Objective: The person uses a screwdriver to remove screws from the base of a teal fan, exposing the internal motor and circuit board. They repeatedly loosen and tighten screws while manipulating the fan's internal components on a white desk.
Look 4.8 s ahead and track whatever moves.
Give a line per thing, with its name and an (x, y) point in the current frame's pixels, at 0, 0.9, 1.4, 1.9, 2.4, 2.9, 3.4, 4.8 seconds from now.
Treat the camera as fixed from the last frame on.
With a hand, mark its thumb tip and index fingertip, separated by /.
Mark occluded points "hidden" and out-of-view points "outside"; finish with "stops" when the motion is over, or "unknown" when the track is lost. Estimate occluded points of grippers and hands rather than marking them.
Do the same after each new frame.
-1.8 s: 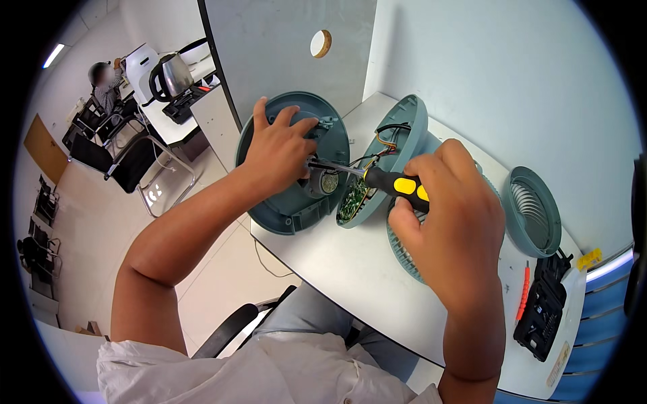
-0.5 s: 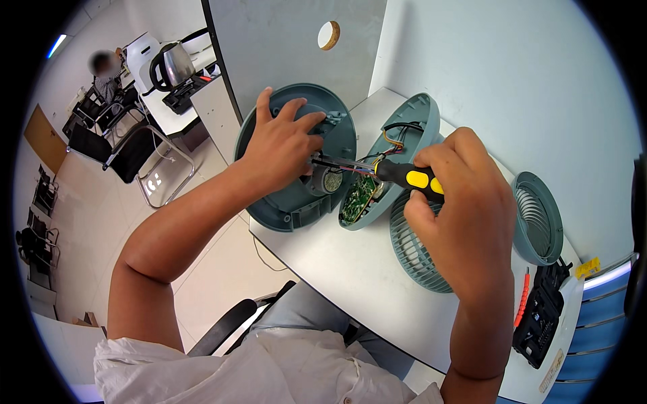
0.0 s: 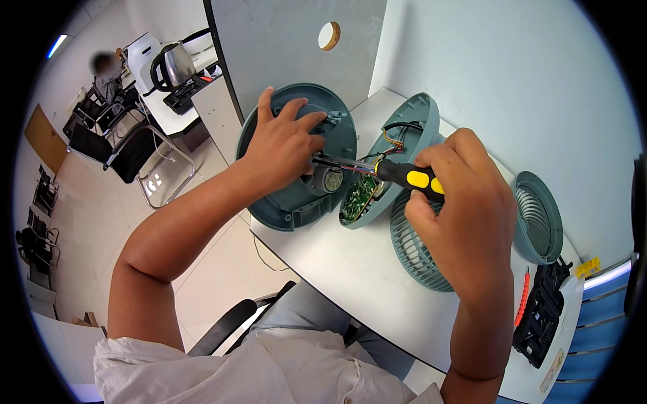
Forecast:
black and yellow screwdriver: (386, 171) (386, 171) (384, 173) (385, 173) (385, 173) (380, 173) (371, 184) (364, 194)
right hand: (421, 197)/(428, 173) (419, 197)/(426, 173) (419, 199)/(424, 173) (421, 201)/(423, 173) (420, 201)/(425, 175) (415, 199)/(420, 180) (397, 208)/(415, 201) (384, 230)/(400, 212)

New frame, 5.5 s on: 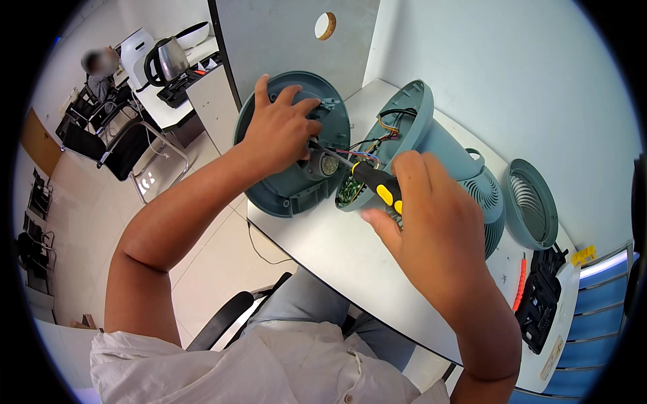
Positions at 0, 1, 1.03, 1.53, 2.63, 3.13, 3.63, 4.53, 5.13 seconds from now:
black and yellow screwdriver: (362, 171) (362, 157) (360, 156) (364, 152) (376, 154) (375, 156) (373, 155) (383, 145) (387, 149)
right hand: (382, 197)/(398, 179) (394, 177)/(406, 156) (394, 180)/(405, 154) (398, 169)/(409, 146) (384, 172)/(411, 156) (395, 165)/(413, 157) (394, 169)/(411, 155) (404, 158)/(417, 149) (399, 158)/(417, 144)

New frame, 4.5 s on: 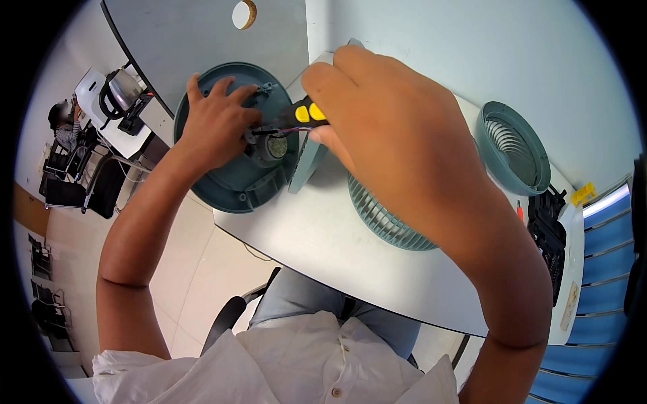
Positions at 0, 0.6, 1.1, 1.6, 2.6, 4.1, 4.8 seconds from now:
black and yellow screwdriver: (295, 115) (302, 118) (300, 124) (296, 121) (309, 111) (293, 115) (293, 116)
right hand: (327, 123)/(336, 109) (322, 125)/(335, 103) (322, 137)/(338, 119) (331, 133)/(338, 116) (321, 127)/(335, 108) (327, 119)/(334, 95) (322, 117)/(340, 93)

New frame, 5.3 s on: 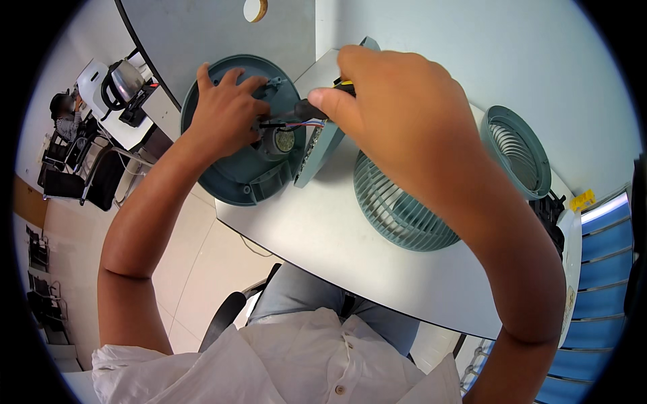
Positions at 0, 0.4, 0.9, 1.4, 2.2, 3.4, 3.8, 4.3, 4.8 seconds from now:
black and yellow screwdriver: (305, 109) (312, 101) (311, 102) (314, 104) (420, 98) (543, 299) (546, 304) (544, 310) (506, 317)
left hand: (246, 134)/(260, 117) (246, 138)/(261, 117) (247, 135)/(260, 118) (246, 135)/(257, 119) (237, 134)/(252, 107) (467, 179)/(464, 177) (468, 170)/(469, 167) (455, 174)/(459, 174) (489, 233)/(496, 230)
right hand: (333, 114)/(357, 88) (349, 113)/(354, 74) (345, 113)/(349, 71) (332, 108)/(355, 80) (457, 117)/(461, 115) (542, 333)/(546, 322) (543, 339)/(546, 328) (541, 344)/(545, 333) (519, 344)/(523, 332)

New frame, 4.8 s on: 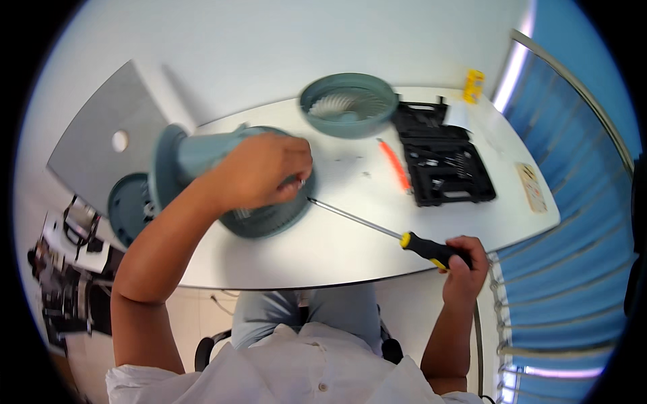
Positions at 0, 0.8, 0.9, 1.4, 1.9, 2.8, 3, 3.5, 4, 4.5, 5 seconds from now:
black and yellow screwdriver: (407, 240) (342, 260) (341, 261) (335, 272) (320, 275) (156, 163) (148, 165) (144, 179) (148, 205) (179, 239) (178, 242)
round teal fan base cover: (133, 209) (133, 209) (133, 209) (133, 209) (133, 209) (143, 216) (144, 211) (148, 206) (146, 209) stops
small metal screw: (300, 184) (217, 252) (217, 255) (218, 264) (216, 264) (127, 199) (133, 199) (126, 199) (121, 199) (147, 213) (147, 216)
left hand: (291, 183)/(294, 177) (211, 255)/(207, 248) (211, 258)/(209, 250) (209, 268)/(208, 258) (208, 271)/(205, 259) (134, 217)/(116, 192) (129, 219)/(115, 187) (125, 219)/(119, 189) (129, 231)/(108, 215) (121, 242)/(122, 232) (122, 247)/(121, 238)
right hand: (450, 256)/(449, 241) (390, 270)/(390, 248) (389, 271)/(389, 249) (376, 289)/(388, 259) (359, 299)/(359, 276) (181, 146)/(166, 133) (167, 146)/(156, 135) (170, 176)/(156, 161) (172, 227)/(159, 201) (203, 267)/(188, 244) (199, 267)/(186, 247)

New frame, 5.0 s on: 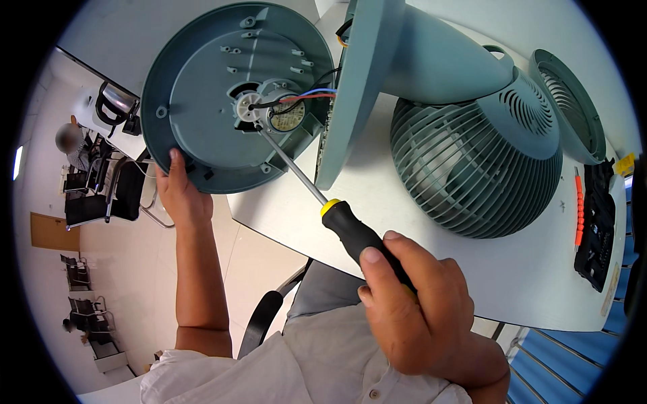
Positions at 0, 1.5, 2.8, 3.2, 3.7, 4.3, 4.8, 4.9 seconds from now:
black and yellow screwdriver: (333, 211) (324, 202) (327, 188) (363, 190) (366, 174) (376, 165) (389, 164) (400, 166)
round teal fan base cover: (238, 99) (240, 101) (247, 101) (242, 102) (231, 110) (225, 113) (209, 118) (207, 120)
small metal screw: (257, 124) (246, 114) hidden hidden hidden hidden hidden hidden
left hand: (170, 151)/(173, 133) (174, 154)/(176, 139) (191, 153)/(190, 138) (205, 144)/(207, 130) (212, 143)/(211, 127) (219, 141)/(212, 126) (223, 140)/(210, 119) (223, 140)/(209, 119)
right hand: (370, 277)/(371, 249) (366, 257)/(359, 241) (389, 268)/(396, 232) (403, 269)/(434, 225) (410, 239)/(446, 206) (416, 240)/(451, 192) (433, 241)/(465, 202) (442, 241)/(474, 202)

